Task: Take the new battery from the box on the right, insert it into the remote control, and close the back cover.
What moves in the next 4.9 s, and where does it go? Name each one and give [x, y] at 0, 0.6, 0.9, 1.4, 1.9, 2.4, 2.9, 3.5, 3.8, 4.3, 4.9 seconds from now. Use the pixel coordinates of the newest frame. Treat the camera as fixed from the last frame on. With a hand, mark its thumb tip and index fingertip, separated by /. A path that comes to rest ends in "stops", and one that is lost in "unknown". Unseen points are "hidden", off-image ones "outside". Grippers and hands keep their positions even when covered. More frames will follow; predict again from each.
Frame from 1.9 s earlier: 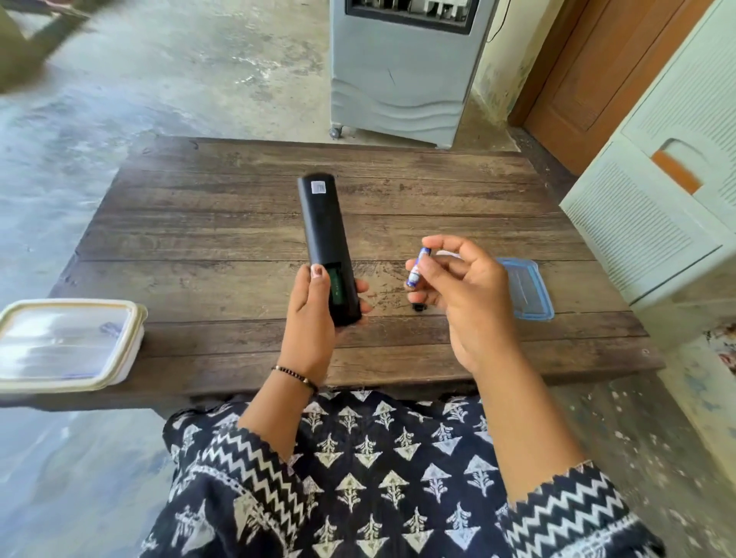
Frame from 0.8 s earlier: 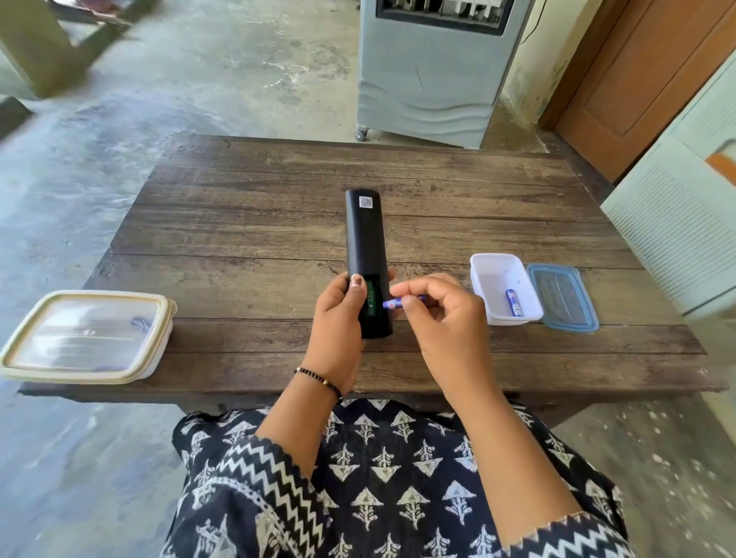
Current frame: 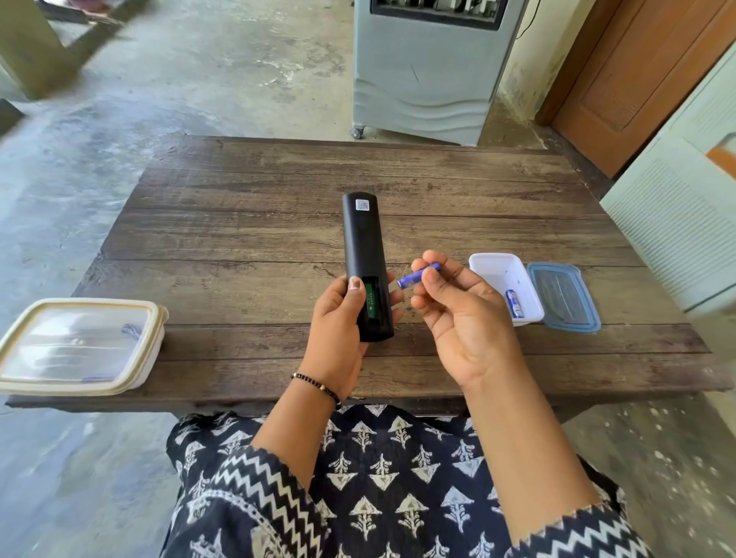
black remote control: [367, 266] [361, 262] [357, 262] [385, 286] [389, 280] [390, 283] [380, 289] [382, 288] [382, 289] [396, 276] [382, 276]
blue and white battery: [414, 277] [375, 296] [370, 298] [386, 297] [396, 297] [396, 299] [384, 303] [387, 300] hidden hidden hidden
blue and white battery: [514, 304] [514, 304] [514, 304] [514, 304] [514, 304] [495, 289] [489, 258] [409, 300] [396, 307] [415, 294] [412, 300]
left hand: [361, 278]/[382, 273] [360, 279]/[377, 283] [356, 278]/[377, 272] [384, 293]/[404, 285] [394, 294]/[401, 276] [395, 299]/[402, 279] [384, 305]/[392, 283] [384, 305]/[395, 288] [382, 304]/[394, 287] [399, 296]/[413, 277] [385, 291]/[398, 271]
right hand: [421, 274]/[423, 255] [367, 302]/[370, 289] [378, 307]/[363, 281] [404, 281]/[396, 281] [517, 300]/[534, 296] [498, 294]/[505, 288] [475, 271]/[476, 246] [406, 314]/[409, 311] [402, 335]/[396, 331] [405, 325]/[400, 295] [411, 321]/[402, 304]

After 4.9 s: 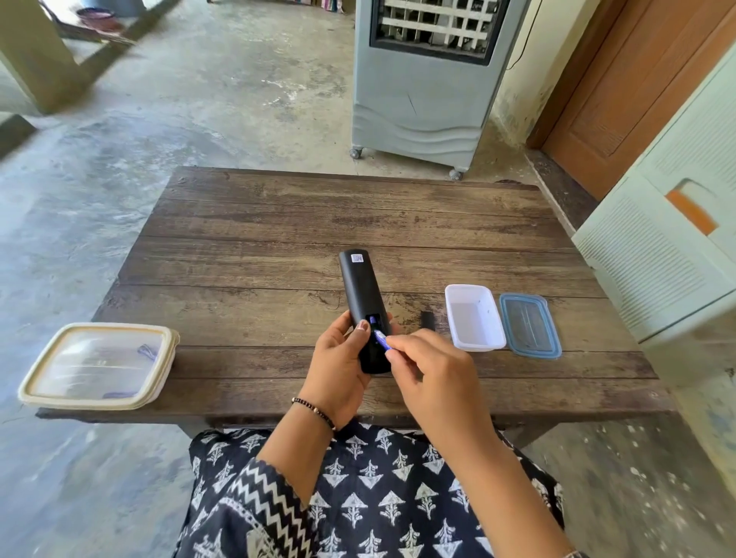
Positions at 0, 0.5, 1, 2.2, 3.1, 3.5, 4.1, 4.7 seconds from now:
black remote control: [367, 308] [375, 308] [377, 308] [359, 301] [360, 308] [360, 306] [356, 305] [359, 290]
blue and white battery: [383, 341] [384, 336] [387, 332] [363, 326] hidden hidden hidden hidden
black battery cover: [428, 322] [428, 322] [428, 322] hidden [369, 342] [370, 340] [366, 339] hidden
left hand: [369, 322]/[381, 304] [378, 324]/[391, 307] [384, 327]/[395, 309] [357, 319]/[368, 298] [360, 327]/[373, 303] [361, 324]/[373, 299] [361, 324]/[373, 302] [357, 318]/[359, 291]
right hand: [389, 350]/[382, 335] [387, 351]/[383, 340] [390, 344]/[387, 342] [426, 346]/[416, 319] [372, 361]/[361, 321] [374, 353]/[366, 326] [385, 359]/[370, 342] [351, 345]/[360, 319]

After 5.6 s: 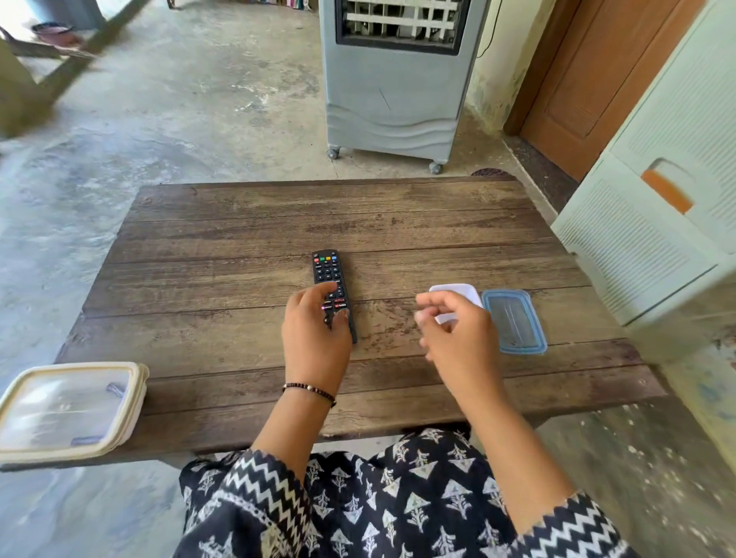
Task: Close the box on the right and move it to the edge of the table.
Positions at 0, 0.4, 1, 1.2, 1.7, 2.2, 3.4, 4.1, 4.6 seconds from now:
small white plastic box: [457, 301] [457, 301] [460, 320] [461, 324] [461, 326] [460, 327] [465, 313] [511, 191] [513, 185]
blue plastic lid: [514, 321] [511, 315] [505, 304] [476, 311] [461, 322] [460, 322] [466, 307] [512, 185] [515, 179]
left hand: [341, 310]/[335, 282] [445, 324]/[421, 302] [445, 343]/[433, 312] [449, 344]/[444, 318] [447, 329]/[443, 315] [450, 336]/[422, 288] [455, 329]/[428, 292] [505, 202]/[490, 189] [506, 193]/[493, 182]
right hand: [421, 312]/[415, 300] [495, 320]/[513, 339] [527, 307]/[524, 290] [497, 313]/[495, 298] [471, 324]/[471, 285] [470, 325]/[468, 288] [492, 323]/[488, 312] [526, 201]/[526, 199] [529, 191]/[527, 190]

